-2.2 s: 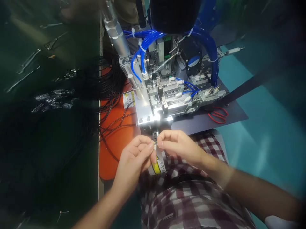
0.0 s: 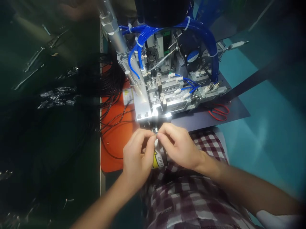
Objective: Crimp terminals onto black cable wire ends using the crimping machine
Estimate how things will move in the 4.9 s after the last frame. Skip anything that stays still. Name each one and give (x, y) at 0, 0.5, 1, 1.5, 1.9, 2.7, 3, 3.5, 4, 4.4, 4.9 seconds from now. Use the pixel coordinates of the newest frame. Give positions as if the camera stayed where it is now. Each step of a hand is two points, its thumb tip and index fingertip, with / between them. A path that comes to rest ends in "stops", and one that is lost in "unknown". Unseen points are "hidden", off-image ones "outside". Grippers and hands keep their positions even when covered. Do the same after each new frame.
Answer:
black cable with stripped wire ends: (106, 147) (106, 139) (107, 140) (107, 141) (106, 143) (103, 149) stops
left hand: (155, 137)/(155, 141) (154, 135)/(152, 143) (153, 135)/(151, 143) (154, 136)/(150, 145) (156, 139)/(154, 146) (151, 141)/(155, 140) (147, 138)/(154, 131) stops
right hand: (157, 135)/(161, 143) (155, 136)/(158, 138) (156, 139)/(158, 142) (157, 134)/(160, 140) (157, 138)/(161, 145) (160, 131)/(166, 139) (157, 127)/(162, 134) (157, 126)/(161, 133) (159, 128)/(159, 133) (158, 128)/(160, 133) (157, 134)/(160, 136)

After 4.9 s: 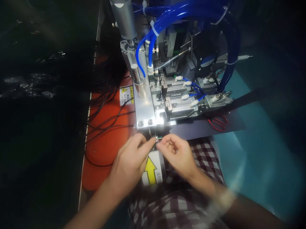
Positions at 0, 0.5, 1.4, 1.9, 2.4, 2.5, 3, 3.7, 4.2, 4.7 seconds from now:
right hand: (158, 144)/(161, 147) (163, 140)/(162, 143) (160, 137)/(163, 142) (162, 139)/(162, 139) (161, 138)/(161, 140) (161, 138)/(161, 141) (164, 136)/(163, 138) (164, 146)/(158, 141) (162, 140)/(162, 142) (161, 137)/(162, 142)

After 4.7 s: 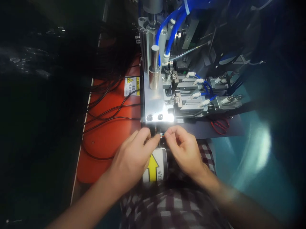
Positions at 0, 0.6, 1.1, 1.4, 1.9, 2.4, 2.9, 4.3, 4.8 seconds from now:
right hand: (167, 134)/(167, 140) (167, 133)/(166, 136) (167, 134)/(167, 139) (167, 134)/(166, 138) (161, 132)/(163, 137) (164, 131)/(168, 140) stops

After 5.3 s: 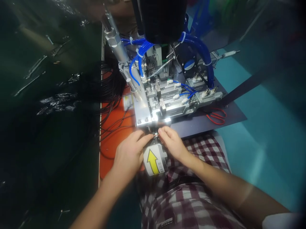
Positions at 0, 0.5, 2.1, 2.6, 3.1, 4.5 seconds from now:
black cable with stripped wire ends: (104, 155) (131, 150) hidden hidden hidden hidden
black cable with stripped wire ends: hidden hidden (55, 174) (66, 164) (79, 190) (95, 156)
left hand: (140, 144)/(151, 137) (127, 153)/(133, 148) (108, 172)/(118, 156) (63, 206)/(61, 215) (122, 208)/(121, 217) (145, 161)/(146, 162)

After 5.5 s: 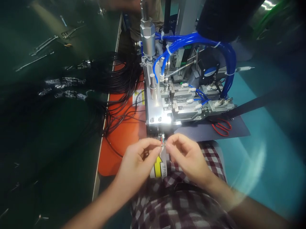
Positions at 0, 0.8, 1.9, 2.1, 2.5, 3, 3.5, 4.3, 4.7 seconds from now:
left hand: (162, 150)/(165, 149) (160, 145)/(160, 149) (161, 148)/(157, 152) (161, 145)/(161, 145) (163, 145)/(160, 149) (164, 146)/(160, 149) (163, 145)/(160, 148) (161, 145)/(158, 149) (161, 144)/(158, 149)
right hand: (166, 145)/(168, 150) (168, 143)/(168, 146) (161, 146)/(164, 149) (162, 148)/(165, 152) (164, 150)/(165, 155) (162, 152)/(165, 158) (165, 145)/(165, 150) (161, 146)/(164, 150) (162, 146)/(163, 150)

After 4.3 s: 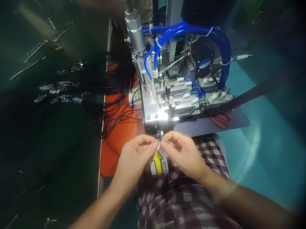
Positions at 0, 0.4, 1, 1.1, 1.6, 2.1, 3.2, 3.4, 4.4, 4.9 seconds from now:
left hand: (160, 142)/(157, 147) (159, 141)/(157, 147) (156, 141)/(154, 146) (156, 141)/(155, 147) (156, 140)/(155, 147) (159, 142)/(157, 148) (161, 144)/(159, 148) (160, 143)/(158, 148) (162, 144)/(161, 145) (157, 136)/(162, 134)
right hand: (159, 143)/(163, 147) (160, 143)/(162, 147) (157, 145)/(160, 149) (158, 144)/(161, 147) (157, 144)/(161, 146) (161, 142)/(162, 145) (160, 146)/(163, 148) (159, 145)/(163, 147) (165, 136)/(170, 143) (165, 129)/(169, 136)

